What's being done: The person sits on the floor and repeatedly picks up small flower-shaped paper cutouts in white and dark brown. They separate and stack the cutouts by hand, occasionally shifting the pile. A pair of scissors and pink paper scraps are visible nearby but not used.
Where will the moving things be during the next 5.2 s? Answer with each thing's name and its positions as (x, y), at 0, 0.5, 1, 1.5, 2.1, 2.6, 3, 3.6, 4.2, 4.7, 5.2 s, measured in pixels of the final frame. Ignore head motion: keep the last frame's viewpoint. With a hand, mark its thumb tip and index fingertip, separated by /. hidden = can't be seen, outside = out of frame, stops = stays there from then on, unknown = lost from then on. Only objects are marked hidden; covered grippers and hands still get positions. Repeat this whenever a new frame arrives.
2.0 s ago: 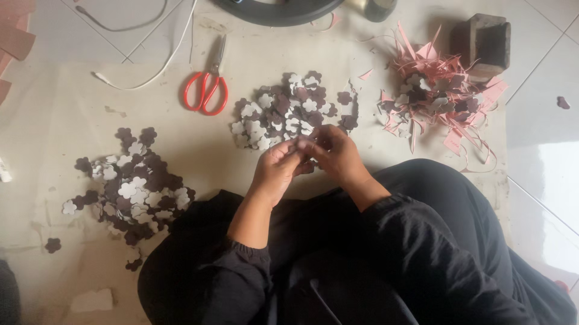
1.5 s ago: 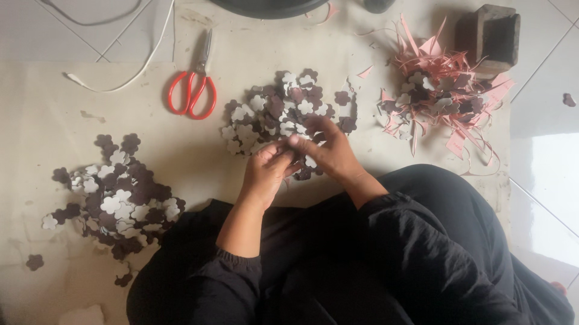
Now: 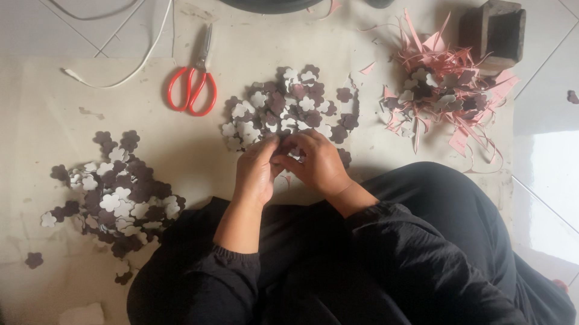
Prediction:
stack of paper flower cutouts: (279, 152) (277, 142) (288, 146) (283, 144) (286, 143) (275, 144) (289, 146) (263, 148) (274, 149) (280, 143) (276, 143)
left hand: (271, 139)/(279, 135) (272, 136)/(276, 136) (281, 135)/(290, 136) (277, 135)/(281, 133) (278, 138)/(284, 135) (276, 137)/(283, 132) (289, 148)/(299, 144) (259, 128)/(265, 134) (281, 138)/(284, 138) (288, 144)/(287, 133) (280, 131)/(286, 138)
right hand: (281, 159)/(286, 146) (453, 87)/(441, 86) (293, 144)/(296, 131) (319, 118)/(320, 127) (303, 140)/(300, 126) (307, 126)/(306, 124) (301, 133)/(297, 129) (304, 149)/(297, 130) (306, 141)/(307, 133) (290, 146)/(298, 126) (295, 133)/(293, 133)

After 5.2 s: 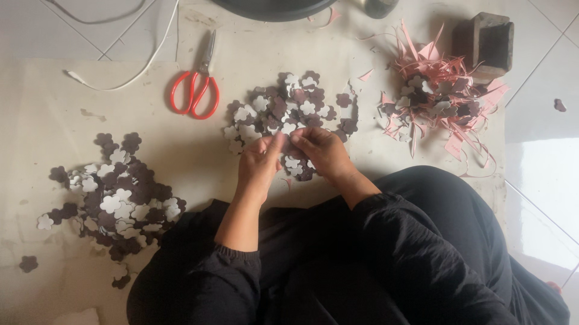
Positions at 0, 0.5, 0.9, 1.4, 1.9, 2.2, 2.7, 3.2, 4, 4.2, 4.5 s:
stack of paper flower cutouts: (277, 147) (276, 149) (265, 156) (269, 147) (265, 151) (267, 151) (267, 153) (261, 157) (271, 151) (262, 149) (253, 143)
white paper flower cutout: hidden hidden hidden hidden hidden hidden hidden hidden (287, 139) (284, 138) (269, 132)
left hand: (281, 135)/(286, 142) (275, 134)/(280, 143) (266, 135)/(261, 138) (283, 141)/(277, 134) (275, 139)/(275, 144) (277, 142)/(279, 142) (259, 131)/(275, 147) (261, 133)/(263, 136) (278, 138)/(277, 140) (281, 141)/(276, 140) (270, 139)/(263, 133)
right hand: (295, 138)/(293, 138) (286, 152)/(283, 141) (306, 138)/(304, 130) (298, 147)/(297, 140) (309, 115)/(294, 137) (300, 124)/(291, 134) (289, 142)/(286, 138) (292, 151)/(291, 143) (300, 137)/(297, 135) (301, 133)/(293, 136) (305, 130)/(298, 129)

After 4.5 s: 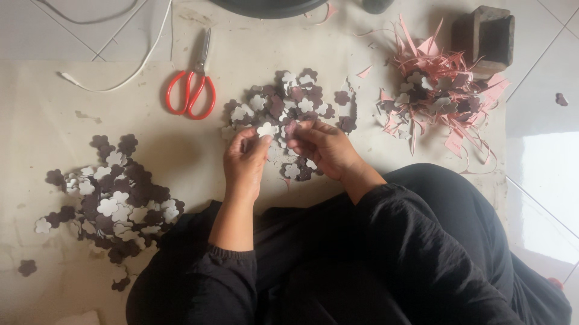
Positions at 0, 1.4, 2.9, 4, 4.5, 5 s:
stack of paper flower cutouts: (251, 143) (267, 148) (257, 153) (269, 149) (270, 150) (271, 154)
left hand: (268, 138)/(261, 133) (275, 138)/(277, 140) (248, 130)/(254, 128) (281, 137)/(281, 145) (286, 142)/(284, 144) (279, 148)/(281, 131)
right hand: (303, 129)/(297, 127) (298, 135)/(296, 130) (288, 174)/(283, 162) (295, 132)/(285, 139) (297, 132)/(293, 134) (291, 145)/(293, 147)

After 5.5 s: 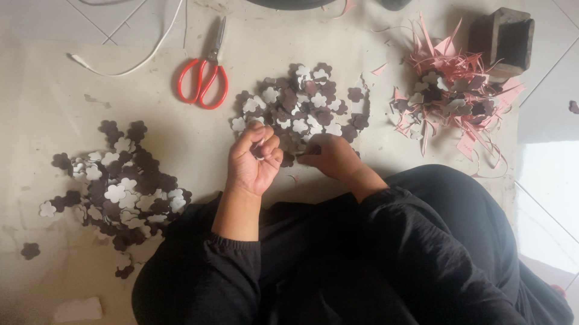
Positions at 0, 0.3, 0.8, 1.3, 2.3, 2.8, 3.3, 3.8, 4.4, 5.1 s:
stack of paper flower cutouts: (259, 152) (269, 146) (279, 144) (276, 144) (276, 144) (275, 138) (275, 139) (276, 139) stops
dark brown paper flower cutout: hidden (297, 137) (297, 135) (296, 131) (287, 129) (285, 128) (283, 131) hidden hidden hidden
left hand: (261, 132)/(254, 133) (269, 127)/(264, 123) (286, 135)/(288, 133) (286, 134)/(286, 131) (278, 128)/(280, 130) (288, 132)/(287, 132) (289, 135)/(287, 136) (290, 136)/(288, 135) (288, 137)/(292, 136) (281, 134)/(285, 135)
right hand: (300, 161)/(308, 153) (304, 135)/(304, 133) (297, 137)/(304, 120) (303, 122)/(309, 120) (298, 131)/(304, 128) (302, 130)/(300, 122) (312, 116)/(311, 115) (305, 127)/(300, 125) (306, 123)/(305, 123) (287, 147)/(292, 135)

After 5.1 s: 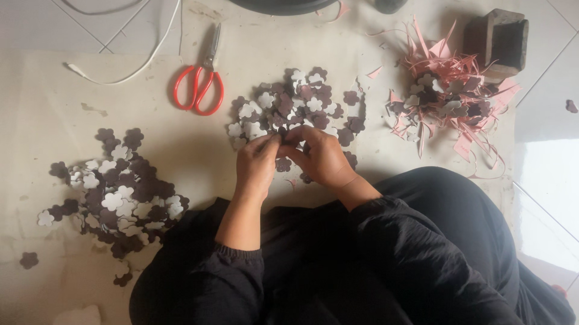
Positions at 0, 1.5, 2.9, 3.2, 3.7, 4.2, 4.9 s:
stack of paper flower cutouts: (277, 144) hidden (271, 144) (276, 147) (277, 148) (279, 143) (270, 157)
left hand: (278, 138)/(282, 139) (268, 134)/(289, 136) (286, 138)/(285, 138) (294, 144)/(287, 149) (277, 127)/(285, 136) (282, 132)/(286, 141) (268, 121)/(268, 129)
right hand: (284, 152)/(289, 139) (263, 172)/(257, 150) (303, 129)/(303, 144) (295, 129)/(293, 140) (297, 132)/(296, 129) (299, 128)/(305, 124) (307, 168)/(308, 158)

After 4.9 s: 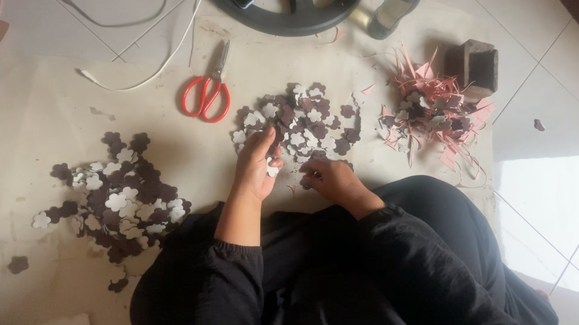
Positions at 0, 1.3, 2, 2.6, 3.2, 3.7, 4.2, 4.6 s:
left hand: (270, 130)/(270, 137) (294, 151)/(293, 156) (295, 156)/(291, 157) (292, 153)/(287, 155) (287, 146)/(286, 151) (197, 145)/(196, 138) (89, 188)/(76, 182) (210, 144)/(220, 132)
right hand: (305, 178)/(305, 168) (303, 143)/(298, 142) (301, 141)/(298, 155) (305, 145)/(297, 148) (299, 146)/(291, 146) (346, 132)/(342, 135) (328, 171)/(342, 147) (306, 160)/(326, 136)

